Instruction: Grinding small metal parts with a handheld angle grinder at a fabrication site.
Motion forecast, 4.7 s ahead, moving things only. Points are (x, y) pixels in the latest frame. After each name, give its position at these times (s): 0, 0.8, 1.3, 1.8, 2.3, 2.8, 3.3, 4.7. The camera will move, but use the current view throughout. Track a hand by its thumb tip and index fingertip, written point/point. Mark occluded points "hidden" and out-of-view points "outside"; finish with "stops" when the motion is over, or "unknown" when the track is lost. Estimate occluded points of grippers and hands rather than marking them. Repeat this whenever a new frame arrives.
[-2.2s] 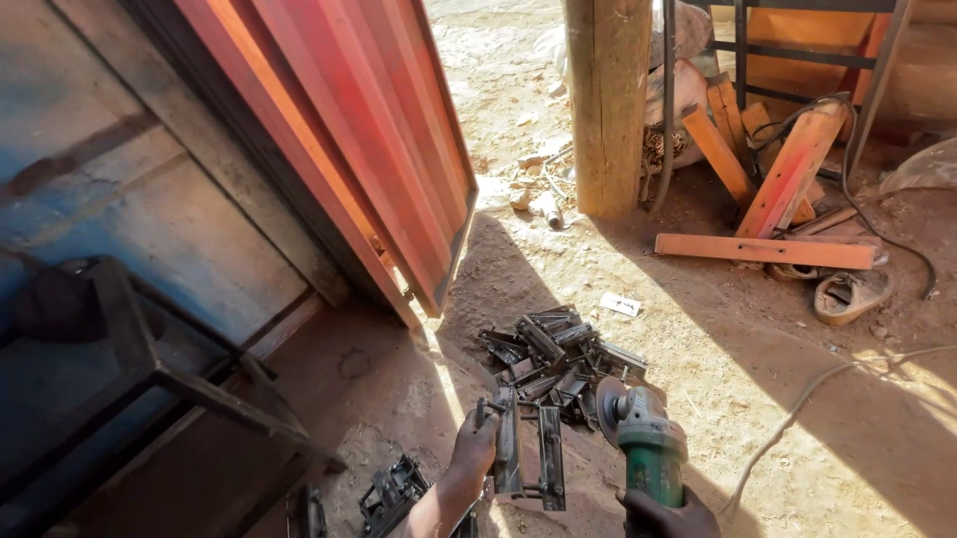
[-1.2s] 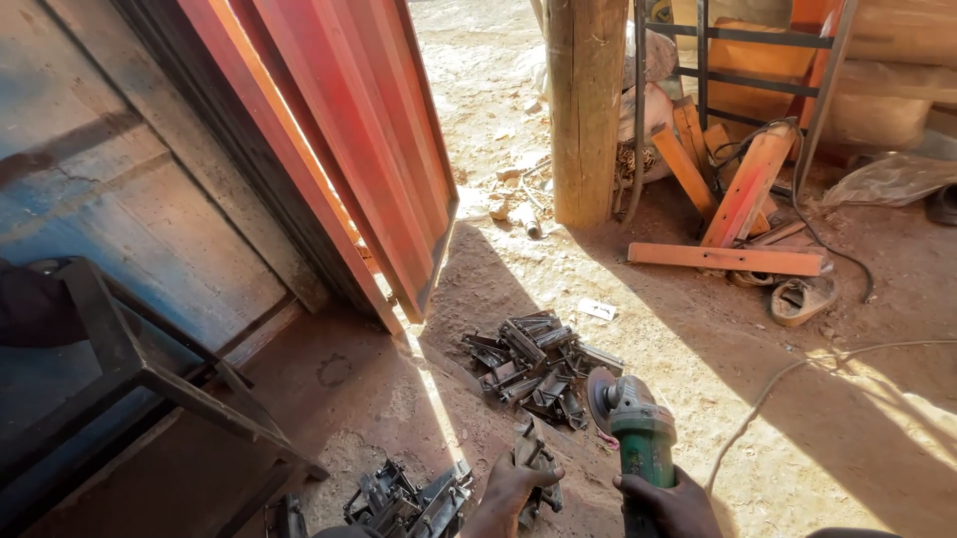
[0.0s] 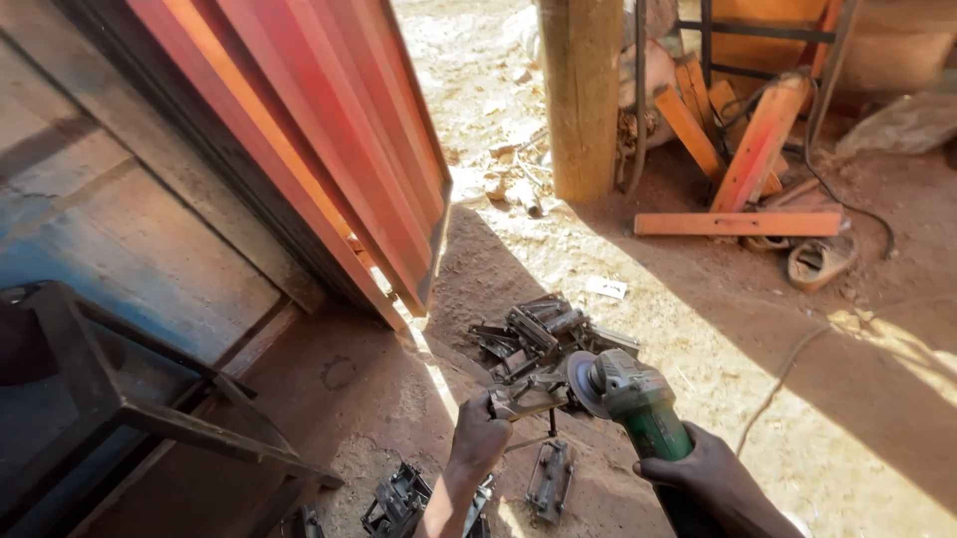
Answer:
green angle grinder: (646, 414) (643, 443) (640, 444) (641, 443) (638, 442) (633, 439) (626, 438) (634, 446)
small metal latch bracket: (529, 396) (533, 411) (531, 412) (534, 421) (532, 424) (537, 434) (548, 450) (546, 438)
left hand: (504, 428)/(528, 405) (514, 450)/(531, 404) (517, 440)/(531, 410) (522, 451)/(540, 426) (514, 457)/(534, 424) (511, 460)/(531, 432) (533, 465)/(544, 454) (526, 461)/(543, 448)
right hand: (637, 468)/(652, 444) (639, 503)/(646, 455) (633, 501)/(640, 459) (632, 497)/(641, 454) (628, 496)/(641, 449) (624, 497)/(646, 431) (614, 493)/(642, 425) (623, 498)/(640, 450)

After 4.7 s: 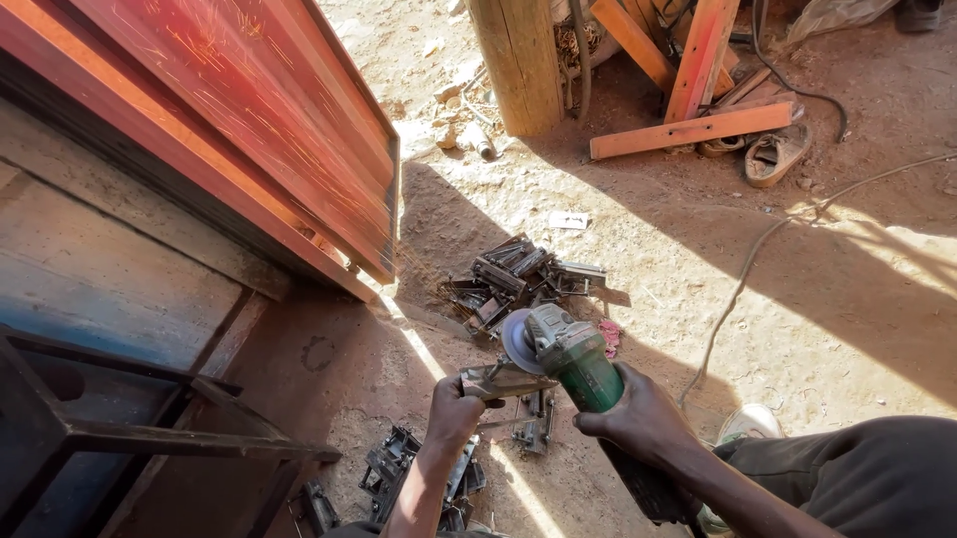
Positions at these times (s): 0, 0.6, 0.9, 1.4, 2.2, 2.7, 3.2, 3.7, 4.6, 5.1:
green angle grinder: (585, 374) (589, 377) (602, 373) (594, 376) (607, 365) (605, 370) (611, 363) (615, 365) (593, 389) (591, 394)
small metal latch bracket: (505, 381) (498, 377) (474, 359) (479, 358) (483, 362) (490, 366) (494, 363) (493, 384) (512, 383) (524, 394)
left hand: (489, 407)/(504, 392) (482, 405)/(498, 387) (457, 391)/(468, 371) (456, 389)/(472, 376) (455, 385)/(477, 379) (462, 388)/(481, 388) (465, 388)/(485, 373) (460, 358)/(473, 365) (471, 366)/(475, 404) (485, 376)/(486, 412)
right hand: (577, 424)/(593, 375) (579, 429)/(594, 387) (590, 422)/(614, 371) (583, 425)/(608, 371) (594, 415)/(622, 356) (593, 420)/(617, 365) (597, 410)/(626, 359) (598, 412)/(619, 370) (586, 440)/(600, 402) (583, 443)/(594, 395)

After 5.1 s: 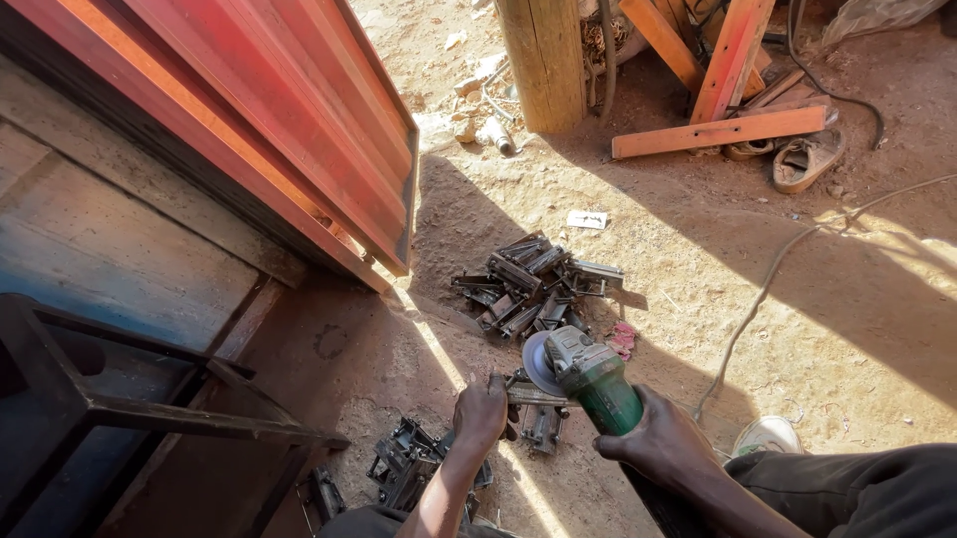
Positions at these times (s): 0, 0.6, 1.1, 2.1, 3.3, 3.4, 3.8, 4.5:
green angle grinder: (607, 396) (602, 392) (598, 391) (604, 390) (602, 389) (609, 387) (611, 389) (622, 383)
small metal latch bracket: (537, 392) (543, 402) (547, 408) (541, 394) (517, 374) (517, 373) (516, 369) (523, 368)
right hand: (597, 445)/(610, 398) (593, 442)/(612, 390) (587, 440)/(608, 381) (593, 438)/(619, 386) (589, 437)/(615, 391) (594, 432)/(622, 390) (596, 435)/(629, 385) (605, 423)/(634, 392)

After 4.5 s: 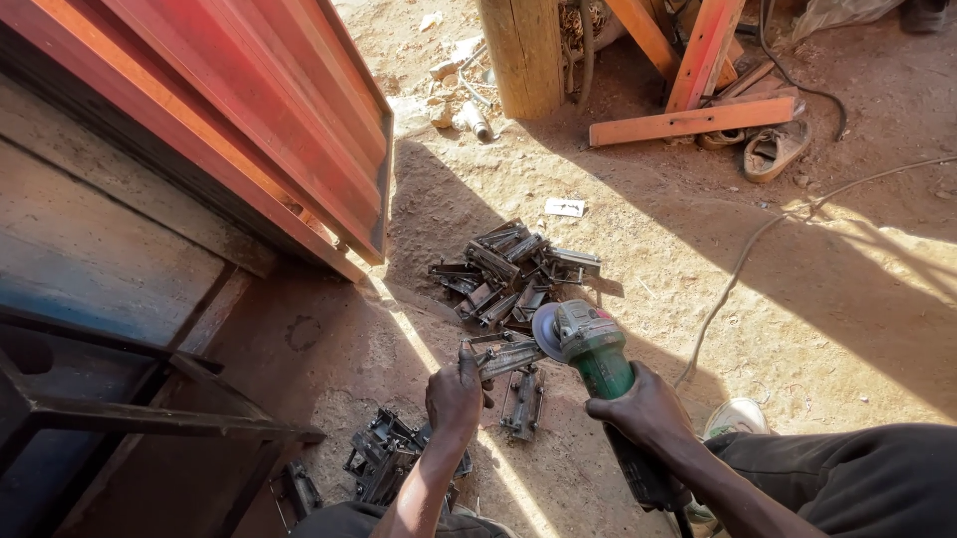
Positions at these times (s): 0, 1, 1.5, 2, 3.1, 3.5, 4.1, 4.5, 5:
green angle grinder: (603, 369) (602, 368) (599, 372) (602, 363) (593, 365) (576, 368) (565, 378) stops
small metal latch bracket: (504, 356) (496, 349) (490, 356) (380, 407) (415, 380) stops
small metal latch bracket: (520, 403) (520, 403) (520, 403) (520, 403) (492, 383) (450, 393) (489, 388) (501, 388) (504, 386)
left hand: (467, 350)/(486, 387) (456, 347)/(484, 384) (449, 351)/(465, 391) (440, 416)/(420, 424) (508, 400)/(500, 388) (462, 384)/(454, 379) (475, 374)/(481, 373) (481, 374)/(490, 366) (483, 377)/(491, 365)
right hand: (586, 408)/(614, 377) (588, 408)/(612, 377) (586, 413)/(610, 386) (586, 402)/(611, 381) (578, 407)/(602, 381) (564, 418)/(581, 384) (553, 428)/(566, 388) stops

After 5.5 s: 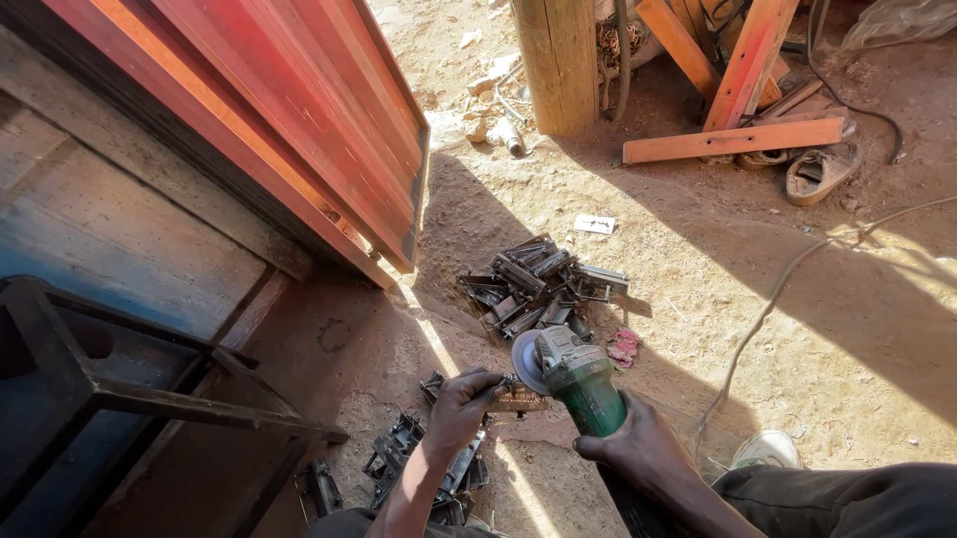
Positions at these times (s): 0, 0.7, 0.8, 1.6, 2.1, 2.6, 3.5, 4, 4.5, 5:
small metal latch bracket: (516, 398) (526, 416) (524, 411) (520, 409) (508, 385) (515, 377) (511, 372) (515, 378) (504, 364) (487, 361)
left hand: (499, 389)/(510, 377) (502, 392)/(512, 385) (501, 391)/(510, 387) (497, 389)/(503, 390) (488, 382)/(491, 380) (474, 375)/(478, 377) (475, 374)/(480, 374) (473, 376)/(477, 379) (464, 365)/(468, 370) (473, 377)/(470, 370)
right hand: (576, 446)/(597, 401) (573, 446)/(595, 392) (571, 446)/(595, 387) (575, 443)/(602, 399) (565, 454)/(584, 413) (582, 441)/(608, 414) (580, 443)/(603, 408) (586, 440)/(608, 418) stops

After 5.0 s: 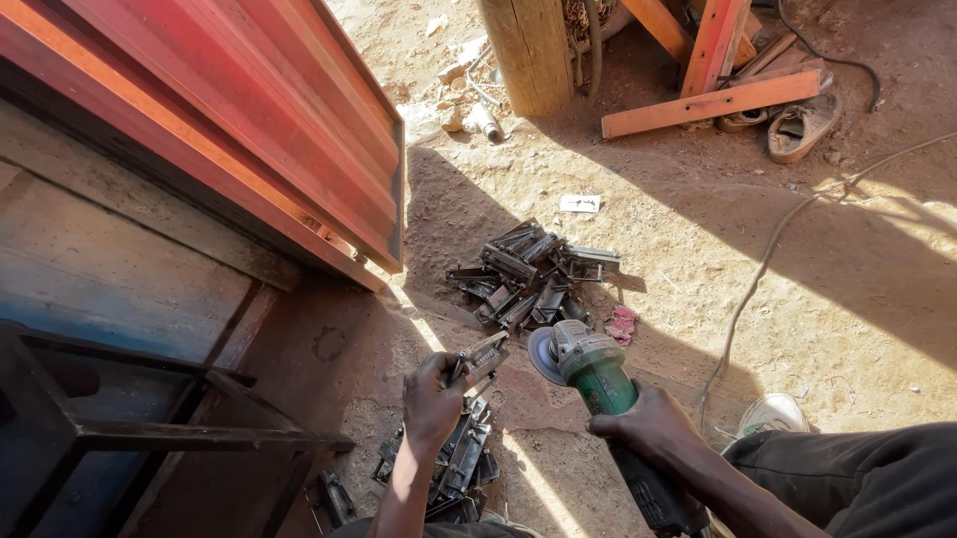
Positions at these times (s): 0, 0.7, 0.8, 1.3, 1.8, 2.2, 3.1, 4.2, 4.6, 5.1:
green angle grinder: (603, 384) (587, 399) (587, 400) (566, 407) (569, 408) (569, 406) (580, 400) (583, 393) stops
small metal latch bracket: (478, 363) (485, 381) (488, 385) (473, 390) (475, 387) stops
left hand: (469, 377)/(466, 371) (448, 352)/(458, 361) (447, 353)/(459, 360) (447, 361)/(459, 363) (446, 359)/(458, 362) (443, 359)/(455, 363) (449, 354)/(451, 361) (442, 356)/(450, 356) (430, 359)/(435, 359) (439, 362)/(432, 362)
right hand: (590, 429)/(610, 401) (577, 449)/(592, 403) (576, 451)/(590, 406) (560, 463)/(571, 417) (564, 461)/(576, 420) (561, 459)/(575, 410) (570, 450)/(590, 397) (574, 442)/(593, 397) (577, 438)/(611, 379) (575, 439)/(604, 383)

